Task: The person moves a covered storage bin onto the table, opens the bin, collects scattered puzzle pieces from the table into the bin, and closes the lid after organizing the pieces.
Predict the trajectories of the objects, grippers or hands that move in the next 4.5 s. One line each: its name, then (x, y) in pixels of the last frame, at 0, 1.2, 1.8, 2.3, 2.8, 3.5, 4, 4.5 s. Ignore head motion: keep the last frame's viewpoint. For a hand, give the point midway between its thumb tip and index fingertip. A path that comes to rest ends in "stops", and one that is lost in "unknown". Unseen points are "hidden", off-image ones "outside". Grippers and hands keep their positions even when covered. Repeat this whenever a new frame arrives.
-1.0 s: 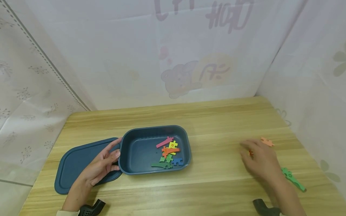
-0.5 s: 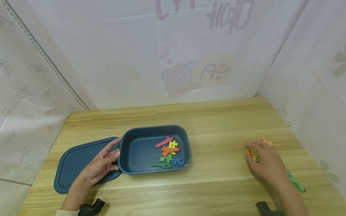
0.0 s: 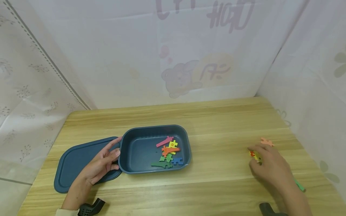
yellow animal-face puzzle piece: (255, 157) (252, 151) (244, 149) (237, 148) (232, 143) (223, 139) (217, 137) (211, 137)
right hand: (257, 155) (254, 151) (246, 150) (239, 146) (235, 143) (227, 139) (223, 137) (218, 137)

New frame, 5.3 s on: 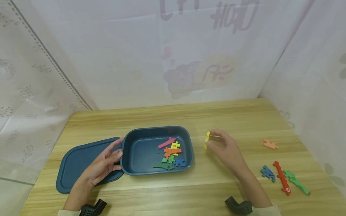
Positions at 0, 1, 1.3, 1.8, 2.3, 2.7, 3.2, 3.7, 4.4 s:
yellow animal-face puzzle piece: (207, 139) (195, 139) (193, 140) (188, 140) (182, 140) (179, 141) (176, 144) stops
right hand: (213, 138) (202, 137) (199, 137) (193, 137) (186, 141) (183, 142) (178, 145) (176, 147) (184, 145)

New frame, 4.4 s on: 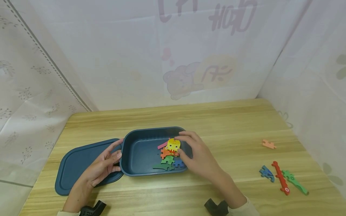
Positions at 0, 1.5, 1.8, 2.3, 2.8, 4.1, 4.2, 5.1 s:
right hand: (183, 145) (207, 149) (212, 150) (222, 153) (234, 156) (263, 171) (263, 172) (267, 173)

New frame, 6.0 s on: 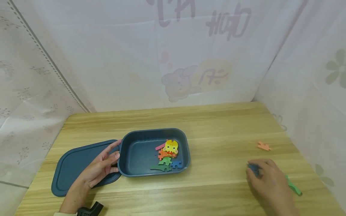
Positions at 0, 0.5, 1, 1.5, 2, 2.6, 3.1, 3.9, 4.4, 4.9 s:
teal-blue puzzle piece: (254, 169) (248, 167) (241, 163) (235, 162) (230, 158) (224, 157) (219, 155) (209, 153) (203, 152) (199, 151)
right hand: (255, 168) (249, 167) (241, 163) (237, 161) (232, 159) (227, 157) (222, 154) (214, 150) (208, 148) (204, 147)

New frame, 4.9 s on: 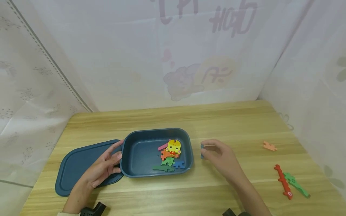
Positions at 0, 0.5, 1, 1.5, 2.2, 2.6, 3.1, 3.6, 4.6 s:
teal-blue puzzle piece: (202, 151) (196, 151) (192, 148) (180, 146) (168, 151) (164, 154) (151, 170) stops
right hand: (207, 147) (201, 148) (197, 144) (184, 144) (171, 152) (172, 153) (181, 149) (189, 147) (211, 153)

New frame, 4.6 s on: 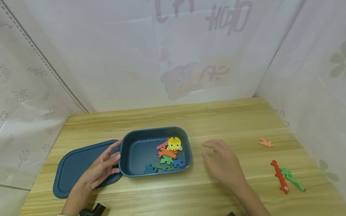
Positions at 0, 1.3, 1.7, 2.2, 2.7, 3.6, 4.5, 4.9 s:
right hand: (210, 150) (237, 158) (248, 160) (258, 165) (262, 169) (276, 170) (282, 173) (284, 171)

